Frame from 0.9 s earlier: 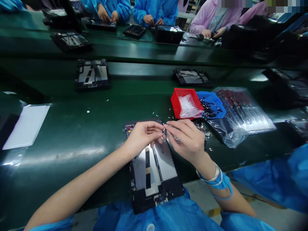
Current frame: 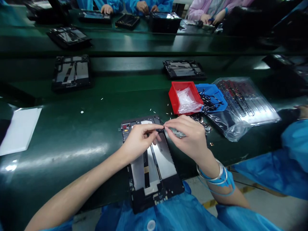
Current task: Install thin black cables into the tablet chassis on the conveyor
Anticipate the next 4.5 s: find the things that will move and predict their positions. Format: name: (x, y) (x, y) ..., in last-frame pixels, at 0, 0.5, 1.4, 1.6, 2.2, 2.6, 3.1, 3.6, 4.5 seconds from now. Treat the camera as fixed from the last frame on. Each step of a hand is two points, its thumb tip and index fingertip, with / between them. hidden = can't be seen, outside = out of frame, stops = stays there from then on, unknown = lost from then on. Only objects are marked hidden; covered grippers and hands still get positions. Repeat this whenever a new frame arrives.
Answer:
thin black flex cable: (162, 130) (159, 129) (132, 155) (132, 155) (132, 157) (132, 158) (134, 157) (133, 154) (134, 148)
left hand: (159, 134)/(166, 129) (160, 132)/(165, 125) (122, 183)/(125, 169) (124, 183)/(127, 167) (124, 179)/(128, 165) (124, 178)/(127, 165) (124, 178)/(127, 165) (133, 180)/(134, 161) (136, 182)/(136, 165)
right hand: (169, 126)/(164, 129) (172, 115)/(164, 111) (131, 158)/(131, 154) (132, 158)/(131, 155) (133, 157)/(130, 154) (132, 155)/(131, 155) (133, 154)/(133, 156) (133, 150)/(135, 153) (139, 150)/(134, 148)

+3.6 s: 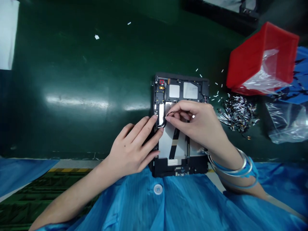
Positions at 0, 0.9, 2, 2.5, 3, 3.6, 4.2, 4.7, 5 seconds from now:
open black tablet chassis: (180, 126) (180, 126) outside outside outside stops
open black tablet chassis: (225, 6) (225, 6) (225, 6) (225, 6) (212, 42) (200, 74) (183, 127) (175, 143) (188, 148)
thin black flex cable: (165, 121) (166, 114) outside outside hidden hidden hidden hidden hidden
left hand: (159, 149)/(162, 130) (162, 152)/(162, 134) (55, 17)/outside outside unknown
right hand: (166, 116)/(168, 121) (175, 119)/(164, 115) outside outside/(301, 65) outside outside (211, 136)/(217, 118) (229, 147)/(227, 134) outside

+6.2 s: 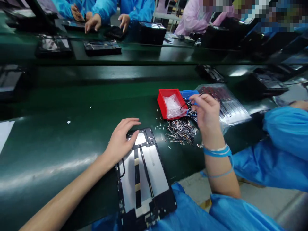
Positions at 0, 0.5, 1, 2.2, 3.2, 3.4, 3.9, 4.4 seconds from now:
thin black flex cable: (188, 103) (137, 124) (136, 126) (143, 132) (136, 163) (124, 174) (123, 172) (122, 169)
left hand: (139, 130)/(142, 125) (141, 130)/(141, 135) (139, 129)/(141, 129) (136, 135)/(147, 133) (112, 166)/(119, 150) (101, 198)/(107, 183) (115, 203)/(118, 184) (123, 201)/(124, 180)
right hand: (193, 98)/(195, 101) (162, 107)/(163, 104) (141, 127)/(136, 129) (147, 127)/(144, 131) (132, 165)/(138, 165) (122, 176)/(128, 178) (124, 169)/(127, 171) (124, 167)/(127, 168)

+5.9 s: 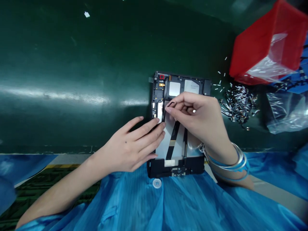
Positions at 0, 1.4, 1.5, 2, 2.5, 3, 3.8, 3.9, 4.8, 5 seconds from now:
open black tablet chassis: (178, 126) (178, 126) (178, 126) (178, 126) (178, 126) (178, 126) (190, 107) (189, 97) outside outside
thin black flex cable: (165, 110) (167, 115) (167, 115) (165, 108) (164, 104) (165, 103) (172, 80) (171, 61) hidden hidden
left hand: (159, 154)/(165, 134) (141, 157)/(151, 135) (151, 155)/(159, 134) (166, 144)/(166, 119) (165, 146)/(165, 121) (171, 140)/(170, 116) (148, 143)/(149, 105) (150, 128)/(151, 87) unknown
right hand: (164, 106)/(166, 110) (182, 116)/(173, 106) (182, 108)/(173, 104) (166, 99)/(169, 101) (165, 96)/(170, 100) (177, 93)/(175, 93) (217, 127)/(211, 103) (229, 123)/(224, 98) (255, 128)/(250, 128) (260, 123)/(255, 124)

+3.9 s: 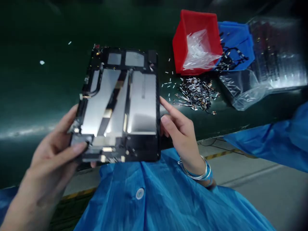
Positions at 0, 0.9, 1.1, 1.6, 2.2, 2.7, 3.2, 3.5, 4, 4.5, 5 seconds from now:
open black tablet chassis: (119, 105) outside outside outside outside outside hidden hidden hidden hidden hidden
right hand: (161, 116)/(158, 96) (215, 112)/(212, 113) (218, 106)/(215, 108) (222, 96)/(219, 99) (175, 112)/(171, 119) (226, 109)/(221, 110) (218, 107)/(215, 109) (198, 118)/(195, 120) (191, 117)/(187, 119) (194, 126)/(186, 117) (210, 121)/(203, 118)

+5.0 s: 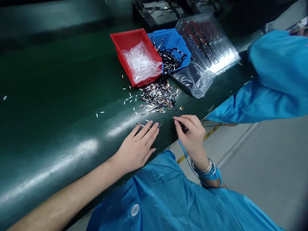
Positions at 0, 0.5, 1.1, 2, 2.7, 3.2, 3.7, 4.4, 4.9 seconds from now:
thin wire with gold connector: (149, 124) (155, 112) (157, 129) (152, 121) (152, 119) (152, 119) (152, 119) hidden hidden
black flex cable with white tabs: hidden (175, 108) (184, 116) hidden hidden hidden hidden hidden hidden
left hand: (155, 147)/(158, 130) (162, 131)/(167, 114) (159, 114)/(162, 97) (151, 137)/(149, 120) (153, 143)/(157, 128) (153, 143)/(156, 129) (152, 142)/(156, 129) (154, 146)/(158, 128) (153, 146)/(157, 128)
right hand: (176, 121)/(170, 119) (178, 108)/(177, 113) (189, 123)/(188, 127) (184, 108)/(177, 106) (179, 107)/(177, 110) (179, 109)/(177, 111) (180, 114)/(174, 113) (159, 114)/(157, 117) (161, 118)/(155, 116)

